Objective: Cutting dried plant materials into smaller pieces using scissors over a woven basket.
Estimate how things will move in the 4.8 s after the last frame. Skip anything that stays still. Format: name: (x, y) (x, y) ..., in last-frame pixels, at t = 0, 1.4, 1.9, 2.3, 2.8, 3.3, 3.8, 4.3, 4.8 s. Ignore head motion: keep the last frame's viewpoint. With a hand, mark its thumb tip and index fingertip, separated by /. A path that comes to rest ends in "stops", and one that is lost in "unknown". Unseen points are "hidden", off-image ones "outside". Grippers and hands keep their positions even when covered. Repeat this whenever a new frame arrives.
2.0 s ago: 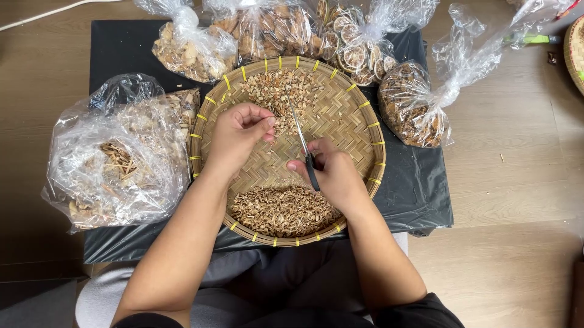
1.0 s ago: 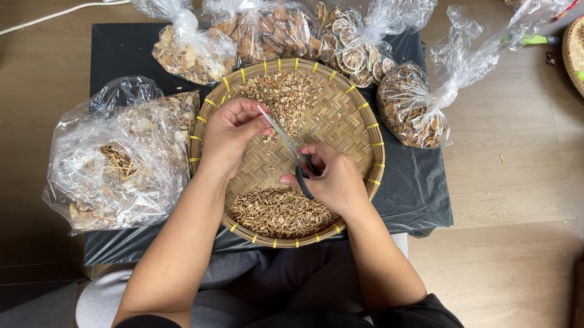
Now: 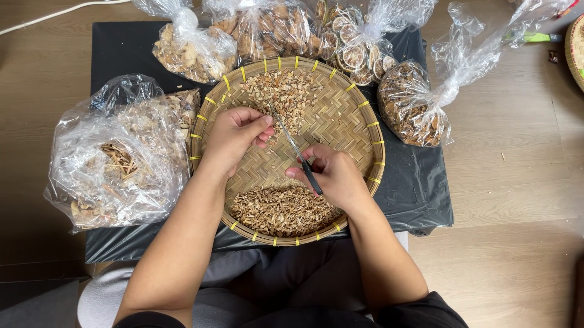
left hand: (272, 118)/(271, 122) (273, 122)/(274, 124) (275, 128)/(276, 130) (263, 116)/(261, 110) (264, 130)/(261, 125) (267, 122)/(268, 121) (272, 128)/(271, 124) stops
right hand: (290, 173)/(300, 165) (283, 178)/(301, 164) (288, 172)/(302, 164) (292, 163)/(306, 154) (289, 165)/(306, 156) (281, 175)/(302, 158) (286, 178)/(304, 160) (288, 174)/(306, 159) (287, 176)/(303, 164)

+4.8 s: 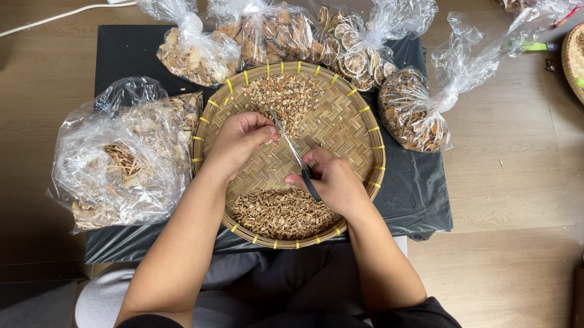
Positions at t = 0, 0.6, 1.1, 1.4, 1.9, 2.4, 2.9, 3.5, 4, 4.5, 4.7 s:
black-handled scissors: (301, 164) (300, 167) (301, 168) (306, 159) (308, 151) (303, 150) (299, 150) (298, 146) (299, 147) (314, 144) (317, 145)
pale dried root slice: hidden hidden hidden hidden hidden hidden hidden hidden (94, 165) (273, 126) (281, 113)
left hand: (276, 130)/(278, 128) (277, 131)/(279, 129) (275, 132)/(277, 130) (271, 131)/(270, 130) (272, 128)/(265, 126) (261, 122)/(264, 102) (184, 165)/(197, 154) (119, 171)/(126, 146) (99, 169)/(94, 163) (264, 128)/(273, 114) (272, 113)/(282, 94)
right hand: (288, 179)/(304, 168) (284, 184)/(302, 168) (287, 183)/(303, 170) (292, 173)/(310, 157) (297, 166)/(315, 151) (300, 168)/(313, 149) (296, 166)/(311, 149) (295, 164)/(314, 150) (295, 165)/(313, 149) (299, 157)/(321, 146) (302, 157)/(319, 144)

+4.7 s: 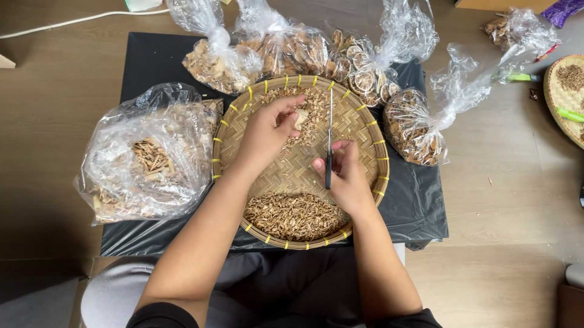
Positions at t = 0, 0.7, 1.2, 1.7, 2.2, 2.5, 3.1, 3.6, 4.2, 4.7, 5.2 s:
black-handled scissors: (329, 150) (317, 163) (316, 164) (317, 165) (318, 164) (318, 164) (320, 161) (328, 157) (319, 163) stops
pale dried root slice: (300, 118) (303, 121) (304, 126) (302, 124) (301, 126) (298, 129) (297, 123) (295, 115) (298, 123) (302, 125) (299, 130)
left hand: (293, 119)/(303, 102) (301, 122)/(297, 107) (301, 125)/(294, 109) (299, 128)/(310, 112) (297, 128)/(306, 116) (297, 127)/(304, 117) (296, 123)/(297, 119) (295, 118)/(297, 104) (296, 123)/(295, 117) (300, 127)/(299, 120) (300, 129)/(295, 121)
right hand: (316, 161)/(331, 150) (311, 179)/(316, 164) (310, 182)/(316, 165) (314, 185)/(318, 167) (315, 186)/(318, 168) (315, 187)/(319, 168) (314, 183)/(321, 163) (314, 172)/(330, 154) (306, 183)/(322, 162) (309, 181)/(323, 164) (305, 183)/(319, 164)

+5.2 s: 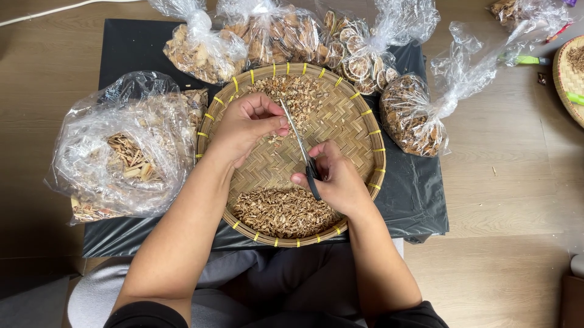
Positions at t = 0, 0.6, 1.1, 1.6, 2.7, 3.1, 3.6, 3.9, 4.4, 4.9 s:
pale dried root slice: (287, 123) (288, 128) (290, 134) (287, 133) (288, 126) (288, 124) (290, 128) (290, 130) (289, 130) (291, 135)
left hand: (287, 121)/(282, 113) (289, 128)/(284, 122) (290, 136)/(289, 128) (287, 137)/(286, 129) (289, 127)/(285, 119) (286, 125)/(281, 117) (292, 126)/(285, 120) (292, 130)/(286, 122) (290, 130)/(285, 122) (292, 136)/(289, 127)

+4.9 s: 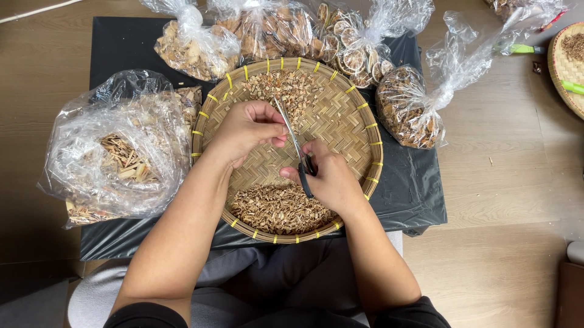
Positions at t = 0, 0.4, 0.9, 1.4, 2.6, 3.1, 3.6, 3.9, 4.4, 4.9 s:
left hand: (288, 132)/(284, 123) (286, 124)/(283, 116) (287, 123)/(285, 115) (288, 128)/(285, 119) (285, 133)/(285, 127) (284, 129)/(284, 120) (283, 123)/(278, 110) (284, 128)/(280, 117) (284, 122)/(283, 117) (283, 126)/(282, 122)

